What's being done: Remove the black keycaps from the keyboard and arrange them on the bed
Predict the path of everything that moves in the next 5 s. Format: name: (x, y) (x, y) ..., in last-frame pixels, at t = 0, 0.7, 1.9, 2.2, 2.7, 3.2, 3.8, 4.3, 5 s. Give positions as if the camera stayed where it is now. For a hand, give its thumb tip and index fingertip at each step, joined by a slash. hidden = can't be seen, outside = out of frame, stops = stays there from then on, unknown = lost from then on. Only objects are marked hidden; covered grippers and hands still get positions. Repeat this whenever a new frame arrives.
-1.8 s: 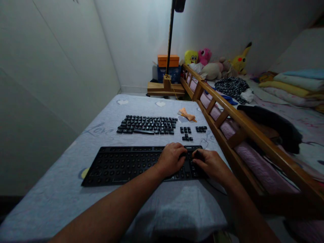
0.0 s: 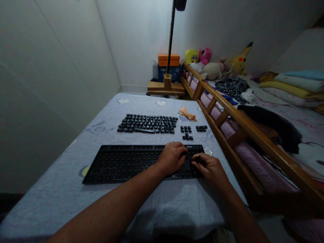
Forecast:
wire keycap puller with black handle: (200, 160) (201, 162) (200, 157) (199, 158) (199, 157) (198, 151) (196, 148) (200, 151) (200, 152)
left hand: (184, 156)/(188, 153) (184, 156)/(188, 153) (184, 156)/(188, 154) (184, 156)/(188, 154) (184, 156)/(188, 153) (185, 156)/(188, 154) (184, 157)/(188, 154) (192, 164)/(191, 155) (189, 159)/(188, 156)
right hand: (193, 162)/(191, 162) (196, 164)/(193, 162) (194, 160)/(192, 159) (194, 161)/(191, 159) (194, 160)/(192, 159) (192, 158)/(191, 159) (192, 156)/(191, 157) (193, 155)/(192, 156) (192, 155)/(192, 153)

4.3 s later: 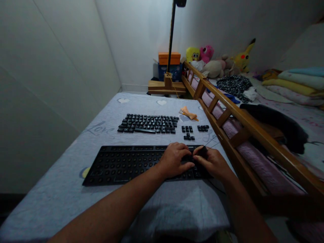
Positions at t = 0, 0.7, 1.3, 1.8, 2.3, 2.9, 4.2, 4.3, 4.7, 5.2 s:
wire keycap puller with black handle: (201, 152) (202, 153) (203, 153) (207, 152) (201, 154) (214, 133) (207, 134) (207, 134) (208, 135) (219, 135)
black keycap: (192, 156) (191, 155) (191, 154) (193, 152) (191, 152) (204, 131) (200, 133) stops
left hand: (194, 165)/(192, 156) (191, 160)/(189, 156) (191, 159)/(189, 156) (191, 157)/(189, 154) (191, 154)/(190, 151) (186, 152)/(189, 146) (186, 153)/(190, 151) stops
right hand: (195, 156)/(193, 157) (193, 155)/(194, 153) (194, 154)/(195, 155) (201, 150)/(198, 152) (193, 155)/(189, 151) (205, 134)/(204, 132) (203, 134)/(200, 131) (203, 134)/(200, 131) (203, 134)/(201, 131) (221, 130)/(213, 134)

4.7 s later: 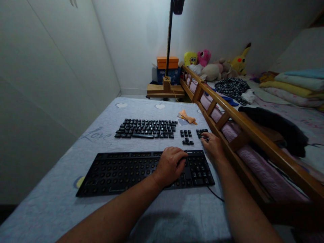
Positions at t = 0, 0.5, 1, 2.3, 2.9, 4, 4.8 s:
wire keycap puller with black handle: (207, 139) (218, 140) (218, 162) (212, 170) (214, 169) (210, 163) (210, 162)
right hand: (202, 138)/(200, 135) (220, 135)/(212, 138) (208, 161)/(208, 162) (205, 167)/(204, 172) (206, 167)/(206, 170) (203, 162)/(203, 164) (202, 162)/(203, 164)

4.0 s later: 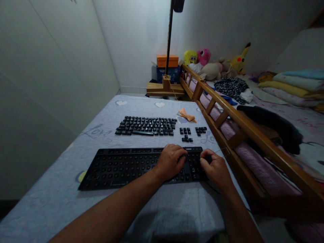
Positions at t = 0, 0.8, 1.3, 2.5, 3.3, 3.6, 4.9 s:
black keycap: hidden hidden hidden hidden hidden (198, 160) (187, 156)
right hand: (201, 158)/(201, 160) (200, 158)/(201, 160) (200, 157)/(200, 159) (198, 159)/(199, 158) (198, 160)/(199, 158) (200, 160)/(201, 160) (195, 156)/(193, 157)

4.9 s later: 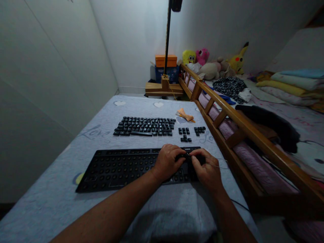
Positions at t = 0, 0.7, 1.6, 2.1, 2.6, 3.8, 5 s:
black keycap: (186, 156) (185, 154) (201, 134) stops
right hand: (194, 156)/(192, 157) (186, 155)/(188, 158) (201, 134)/(203, 137) (202, 138)/(203, 137) (202, 136)/(202, 137) (208, 131)/(207, 132) (205, 137)/(201, 135)

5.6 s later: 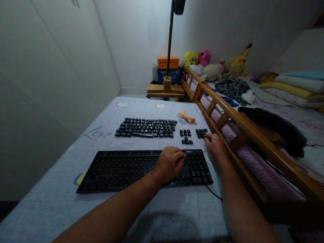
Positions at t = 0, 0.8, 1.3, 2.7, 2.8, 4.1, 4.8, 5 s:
wire keycap puller with black handle: hidden hidden hidden (221, 164) (221, 167) (218, 175) (223, 177) (223, 176)
right hand: (207, 139)/(203, 137) (206, 139)/(202, 137) (206, 139)/(202, 137) (211, 161)/(210, 163) (211, 164)/(209, 165) (208, 169)/(203, 169) (212, 169)/(208, 168) (213, 169)/(208, 168)

